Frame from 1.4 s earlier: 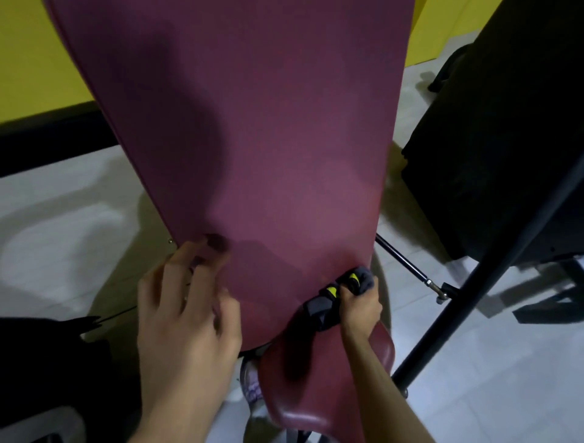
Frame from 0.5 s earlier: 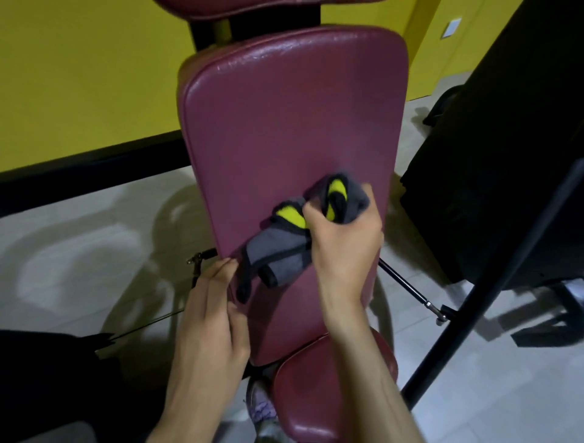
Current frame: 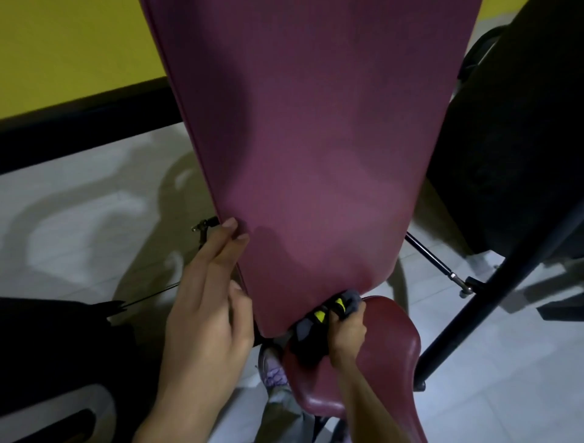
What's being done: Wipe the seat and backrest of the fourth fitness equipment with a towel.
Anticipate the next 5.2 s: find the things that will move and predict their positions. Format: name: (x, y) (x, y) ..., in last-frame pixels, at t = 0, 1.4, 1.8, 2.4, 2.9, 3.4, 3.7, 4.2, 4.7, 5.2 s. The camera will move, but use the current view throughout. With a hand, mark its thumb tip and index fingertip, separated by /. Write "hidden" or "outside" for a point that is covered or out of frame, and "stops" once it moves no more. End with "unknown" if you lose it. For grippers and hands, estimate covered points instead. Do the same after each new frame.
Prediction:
gray and yellow towel: (323, 322) (289, 332) (235, 197) (254, 313) (332, 326) (315, 347) (352, 389) (321, 387) outside (403, 388)
left hand: (235, 281)/(246, 233) (193, 316)/(222, 252) (138, 300)/(132, 208) (161, 336)/(199, 285) (237, 334)/(243, 280) (266, 331)/(249, 279) (268, 333)/(248, 283) (255, 407)/(257, 356) outside/(325, 419) outside/(366, 424)
right hand: (332, 310)/(349, 305) (294, 327)/(305, 325) (256, 174)/(275, 172) (254, 315)/(272, 300) (336, 326)/(346, 315) (316, 406)/(297, 385) outside (317, 441)/(303, 432) outside (423, 408)/(405, 376)

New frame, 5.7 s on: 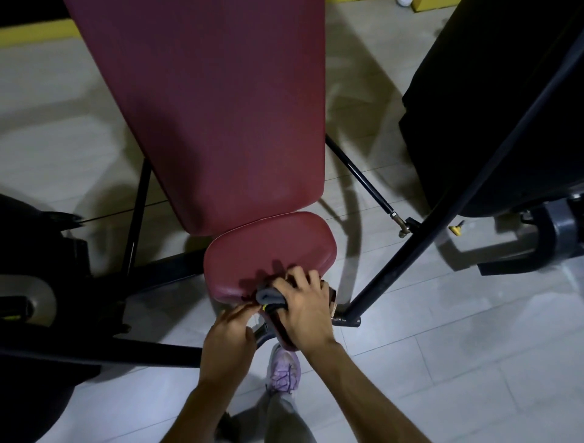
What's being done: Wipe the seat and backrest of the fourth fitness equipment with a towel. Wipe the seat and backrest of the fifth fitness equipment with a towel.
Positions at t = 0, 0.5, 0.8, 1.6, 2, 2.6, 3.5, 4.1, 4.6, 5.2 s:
gray and yellow towel: (274, 298) (318, 340) (285, 355) (255, 383) outside hidden hidden hidden hidden hidden
left hand: (238, 331)/(257, 309) (206, 353)/(223, 328) (189, 373)/(209, 339) outside/(123, 422) outside unknown
right hand: (278, 310)/(274, 288) (318, 358)/(319, 334) (272, 360)/(295, 344) (280, 389)/(251, 371) outside unknown

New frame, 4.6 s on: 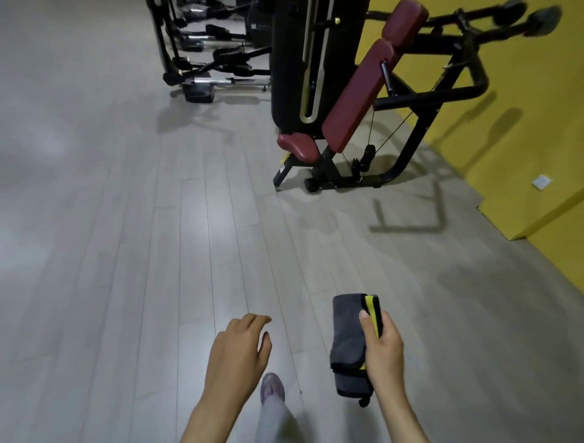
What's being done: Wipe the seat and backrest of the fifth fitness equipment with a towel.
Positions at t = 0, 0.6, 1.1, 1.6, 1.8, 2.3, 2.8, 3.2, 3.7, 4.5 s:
gray and yellow towel: (353, 343) (285, 162) (288, 112) (297, 88) (299, 92) (313, 99) (312, 132) (315, 151) (316, 150) (314, 147)
left hand: (265, 339)/(268, 324) (235, 166)/(238, 160) (251, 107)/(254, 106) (267, 79)/(269, 79) (272, 77)/(275, 78) (296, 84)/(297, 90) (299, 117)/(302, 118) (292, 132)/(297, 134) stops
right hand: (363, 312)/(360, 324) (290, 147)/(289, 153) (295, 103)/(295, 107) (304, 81)/(304, 84) (307, 86)/(305, 89) (315, 98)/(321, 98) (310, 132)/(315, 132) (311, 150)/(313, 152) (316, 149)/(319, 151) (314, 145)/(317, 145)

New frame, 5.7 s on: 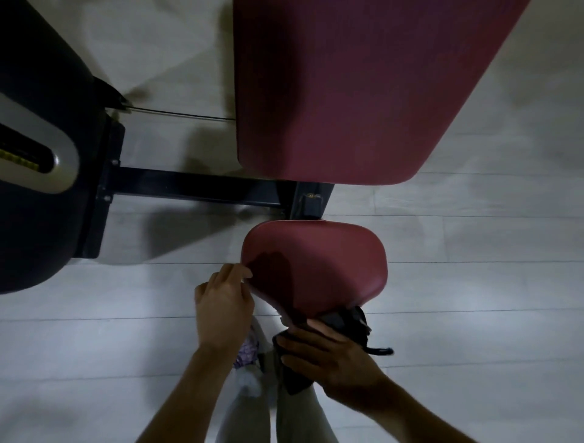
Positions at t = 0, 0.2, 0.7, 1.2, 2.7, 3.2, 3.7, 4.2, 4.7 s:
gray and yellow towel: (327, 340) (319, 284) (339, 366) (319, 239) (349, 214) (346, 214) (287, 207) (391, 268) (390, 274)
left hand: (235, 290)/(249, 278) (248, 296)/(264, 277) (251, 305)/(267, 276) (252, 303)/(268, 277) (260, 310)/(268, 281) (254, 306)/(268, 281) (253, 314)/(268, 284) stops
right hand: (303, 357)/(288, 356) (317, 290)/(284, 283) (333, 377)/(302, 373) (326, 236)/(302, 212) (345, 212)/(352, 207) (336, 214)/(339, 208) (270, 210)/(274, 212) (396, 253)/(392, 246) (397, 265)/(394, 258)

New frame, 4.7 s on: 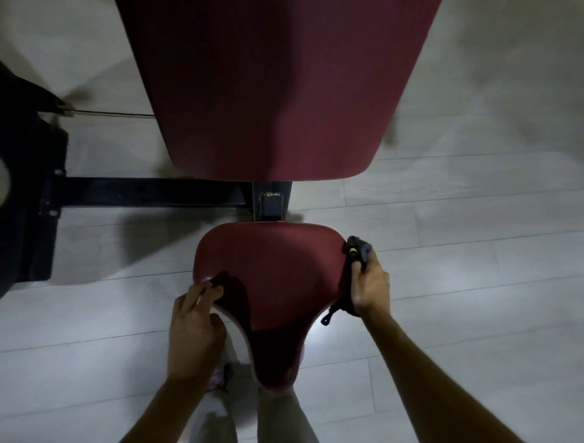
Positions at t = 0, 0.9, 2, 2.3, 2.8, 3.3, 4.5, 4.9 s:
gray and yellow towel: (353, 272) (295, 378) (265, 378) (289, 378) (221, 385) (235, 366) (186, 287) (190, 295)
left hand: (205, 328)/(219, 296) (191, 319)/(216, 297) (150, 343)/(169, 322) (157, 343)/(174, 324) (237, 442)/(232, 378) (246, 372)/(257, 379) (200, 288)/(194, 286) (200, 286)/(200, 290)
right hand: (359, 262)/(357, 255) (304, 391)/(302, 387) (283, 398)/(276, 394) (281, 388)/(287, 394) (217, 382)/(226, 393) (312, 333)/(300, 320) (268, 382)/(284, 323) (269, 375)/(285, 318)

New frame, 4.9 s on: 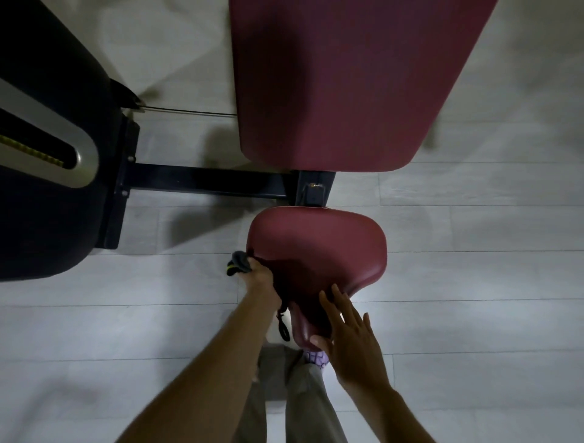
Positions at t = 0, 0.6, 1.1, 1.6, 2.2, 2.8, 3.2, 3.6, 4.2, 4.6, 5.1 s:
gray and yellow towel: (242, 265) (245, 218) (273, 205) (285, 269) (315, 296) (342, 280) (310, 338) (325, 304) hidden hidden hidden
left hand: (251, 257)/(248, 263) (251, 216)/(252, 219) (279, 209)/(275, 201) (300, 286)/(302, 261) (342, 312)/(350, 283) (331, 313)/(360, 313) (325, 348)/(336, 336) (328, 336)/(329, 326) unknown
right hand: (310, 333)/(326, 287) (309, 341)/(324, 292) (303, 343)/(323, 291) (320, 325)/(331, 289) (398, 327)/(389, 316) (423, 338)/(431, 320) (380, 344)/(372, 336) (319, 441)/(350, 340) unknown

